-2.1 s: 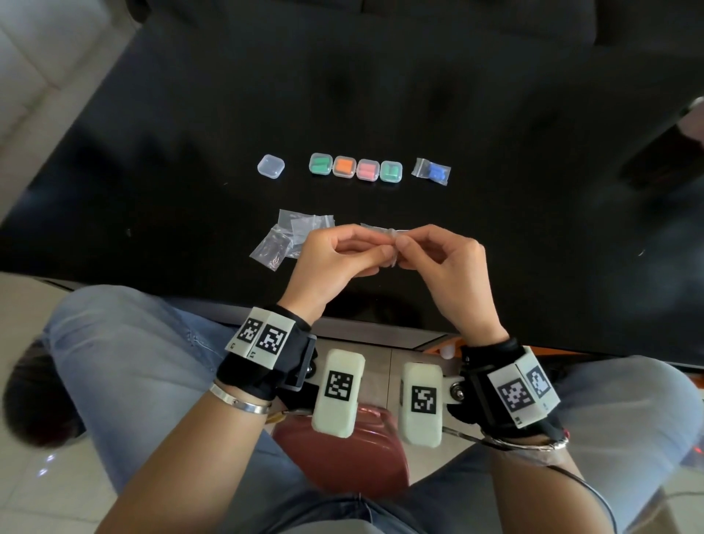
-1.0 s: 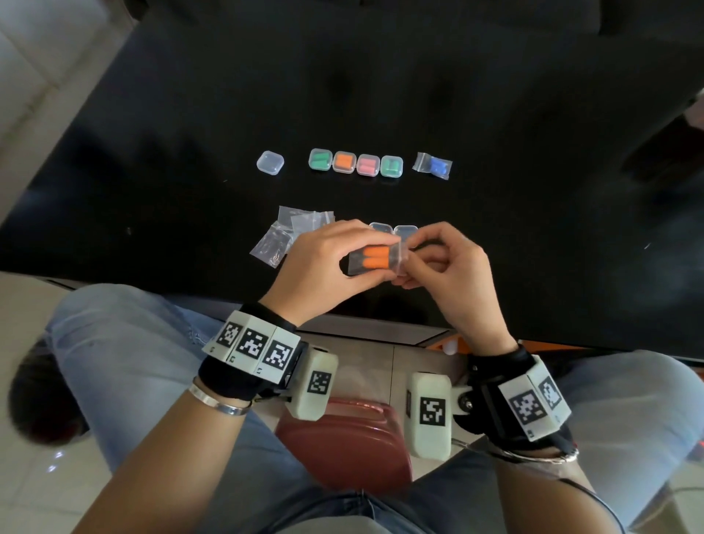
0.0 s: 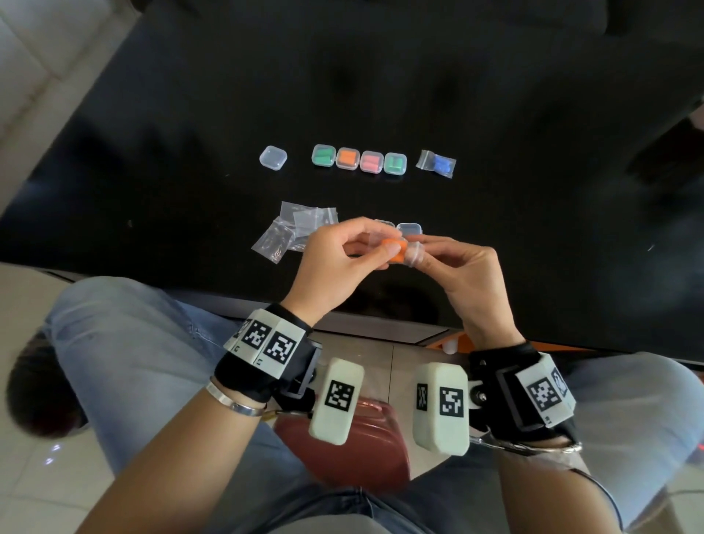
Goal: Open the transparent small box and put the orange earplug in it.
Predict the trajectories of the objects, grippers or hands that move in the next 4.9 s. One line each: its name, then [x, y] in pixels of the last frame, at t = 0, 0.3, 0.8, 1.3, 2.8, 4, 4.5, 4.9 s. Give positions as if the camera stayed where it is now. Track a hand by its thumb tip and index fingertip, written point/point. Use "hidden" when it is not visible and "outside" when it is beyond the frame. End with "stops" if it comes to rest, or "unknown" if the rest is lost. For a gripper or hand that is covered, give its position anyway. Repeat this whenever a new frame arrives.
pair of orange earplugs: [397, 251] [403, 254] [392, 247] [384, 239] [416, 226] [405, 237] [404, 234] [406, 226]
small clear zip bag: [401, 252] [408, 254] [397, 250] [389, 240] hidden hidden hidden hidden
left hand: [397, 245]/[402, 233] [402, 247]/[404, 237] [382, 242]/[389, 230] [374, 235]/[380, 216] [373, 227]/[375, 191] [395, 239]/[402, 202] [410, 243]/[412, 210] [398, 218]/[401, 200]
right hand: [411, 253]/[405, 249] [410, 253]/[404, 256] [397, 253]/[392, 250] [393, 242]/[386, 245] [422, 223]/[424, 225] [420, 232]/[418, 215] [407, 232]/[410, 226] [402, 229]/[410, 212]

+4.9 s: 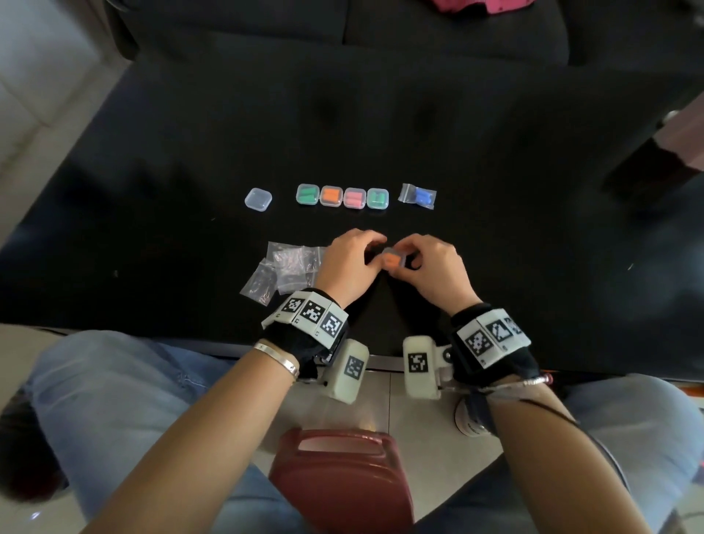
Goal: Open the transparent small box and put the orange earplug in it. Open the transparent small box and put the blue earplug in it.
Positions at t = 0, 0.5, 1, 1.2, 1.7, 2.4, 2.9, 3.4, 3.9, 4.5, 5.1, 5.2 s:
pair of orange earplugs: [392, 261] [398, 202] stops
small transparent hinged box: [393, 259] [398, 201] stops
small transparent hinged box: [257, 199] [257, 199] [260, 196] [258, 201] [290, 208] [394, 291] [388, 296] [392, 292] [389, 298] [386, 266] stops
pair of blue earplugs: [424, 197] [424, 197] [424, 197] [424, 197] [424, 197] [424, 197] [424, 197] [424, 197] [424, 197] [424, 197] [448, 258] [449, 272]
small clear zip bag: [417, 196] [417, 196] [417, 196] [417, 196] [417, 196] [417, 196] [417, 196] [417, 196] [417, 196] [417, 196] [442, 254] [444, 268]
left hand: [383, 254]/[385, 236] [374, 219]/[376, 191] [266, 194]/[267, 170] [264, 217]/[253, 188] [297, 216]/[290, 188] [398, 303]/[396, 279] [385, 288]/[392, 289] [394, 300]/[395, 283] [385, 302]/[386, 297] [364, 254]/[356, 284] [388, 264]/[389, 243] [387, 263]/[389, 241]
right hand: [387, 264]/[395, 247] [400, 205]/[402, 184] [322, 193]/[313, 187] [278, 200]/[264, 185] [294, 206]/[288, 201] [398, 288]/[392, 285] [392, 301]/[391, 268] [395, 287]/[391, 283] [394, 294]/[383, 276] [417, 246]/[422, 230] [437, 259]/[445, 239] [442, 269]/[443, 259]

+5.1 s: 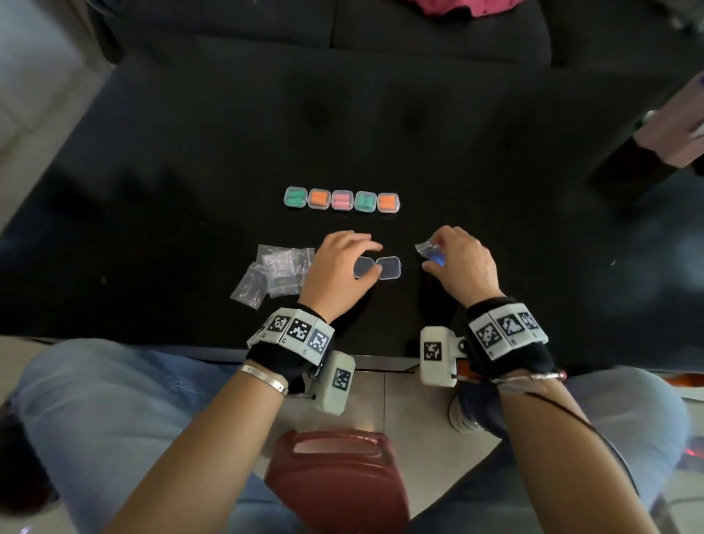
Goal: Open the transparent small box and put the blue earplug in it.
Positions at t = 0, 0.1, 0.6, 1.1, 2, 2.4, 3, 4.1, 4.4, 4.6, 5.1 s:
pair of blue earplugs: [437, 258] [438, 271] [389, 306] [378, 297] hidden hidden [383, 318] [376, 323] [382, 314] [393, 316] [389, 316]
small clear zip bag: [431, 253] [433, 267] [387, 302] [379, 299] [379, 310] [380, 314] [390, 317] [384, 323] [392, 317] [401, 318] [395, 320]
left hand: [378, 264]/[379, 243] [376, 263]/[378, 242] [368, 295]/[376, 290] [389, 322]/[386, 316] [382, 327]/[384, 323] [380, 327]/[383, 325] [396, 348]/[399, 287] [400, 335]/[406, 292] [380, 314]/[384, 305] [390, 321]/[394, 310] [385, 318]/[393, 310]
right hand: [426, 258]/[433, 238] [431, 269]/[432, 258] [394, 292]/[402, 276] [381, 318]/[384, 311] [388, 317]/[383, 316] [387, 320]/[383, 323] [408, 316]/[402, 320] [397, 322]/[393, 319] [403, 322]/[400, 320] [404, 321]/[400, 316] [397, 319]/[394, 319]

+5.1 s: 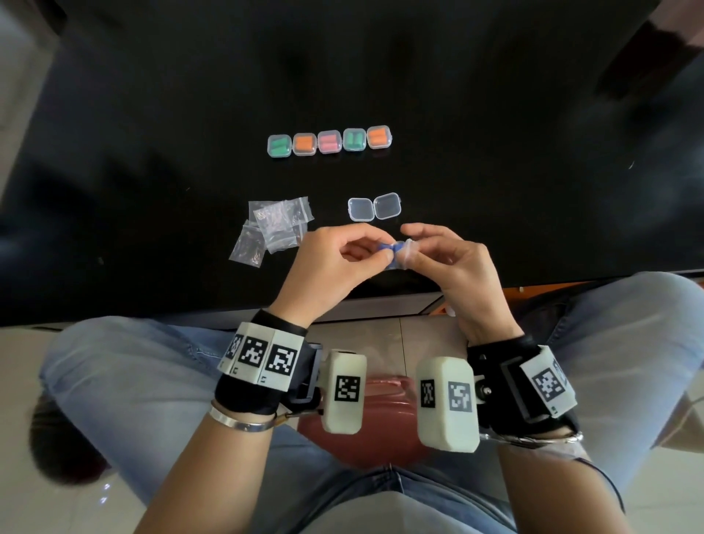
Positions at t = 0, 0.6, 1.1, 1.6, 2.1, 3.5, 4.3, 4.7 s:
small transparent hinged box: [374, 208] [374, 208] [374, 208] [374, 208] [371, 207] [369, 214] [386, 213] [388, 216]
pair of blue earplugs: [393, 251] [375, 249] [413, 223] [389, 197] [384, 204] [381, 215] [392, 217] [387, 217]
small clear zip bag: [399, 254] [380, 249] [305, 217] hidden hidden hidden hidden hidden
left hand: [388, 252]/[395, 243] [367, 247]/[369, 233] [286, 222]/[282, 209] [293, 199]/[283, 165] [369, 220]/[358, 183] [358, 222]/[360, 195] [389, 222]/[391, 185] [402, 229]/[401, 185]
right hand: [401, 253]/[398, 253] [388, 247]/[388, 249] [426, 221]/[423, 224] [399, 188]/[401, 190] [397, 196]/[401, 188] [383, 213]/[379, 202] [406, 204]/[400, 193] [393, 209]/[401, 198]

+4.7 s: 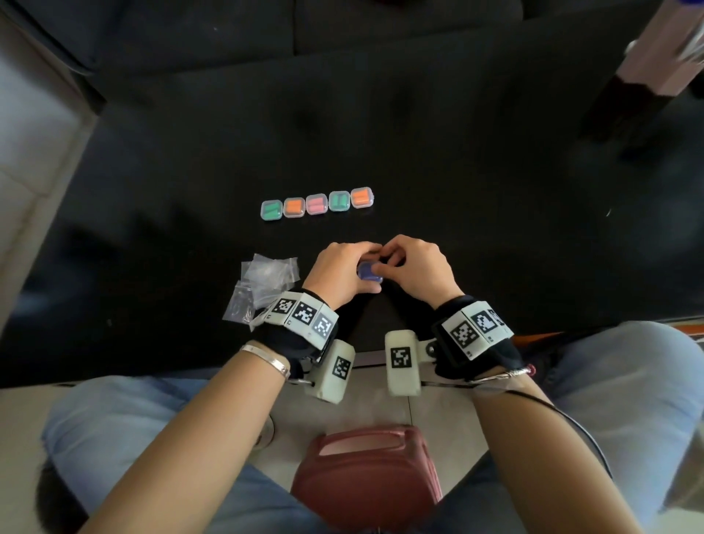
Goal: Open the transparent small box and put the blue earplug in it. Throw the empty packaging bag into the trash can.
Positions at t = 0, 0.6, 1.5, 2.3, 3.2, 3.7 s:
small transparent hinged box: [370, 271] [370, 256] [387, 195] stops
pair of blue earplugs: [370, 272] [370, 256] [387, 195] stops
bunch of empty clear bags: [261, 286] [261, 286] [261, 286] [243, 290] [233, 298] outside
left hand: [382, 284]/[381, 242] [353, 246]/[358, 219] [345, 226]/[349, 190] [260, 308]/[214, 265] [244, 306]/[231, 273] [10, 392]/[2, 372]
right hand: [373, 265]/[382, 254] [382, 251]/[373, 228] [381, 205]/[378, 181] [255, 281]/[258, 250] [246, 304]/[259, 278] [11, 381]/[17, 370]

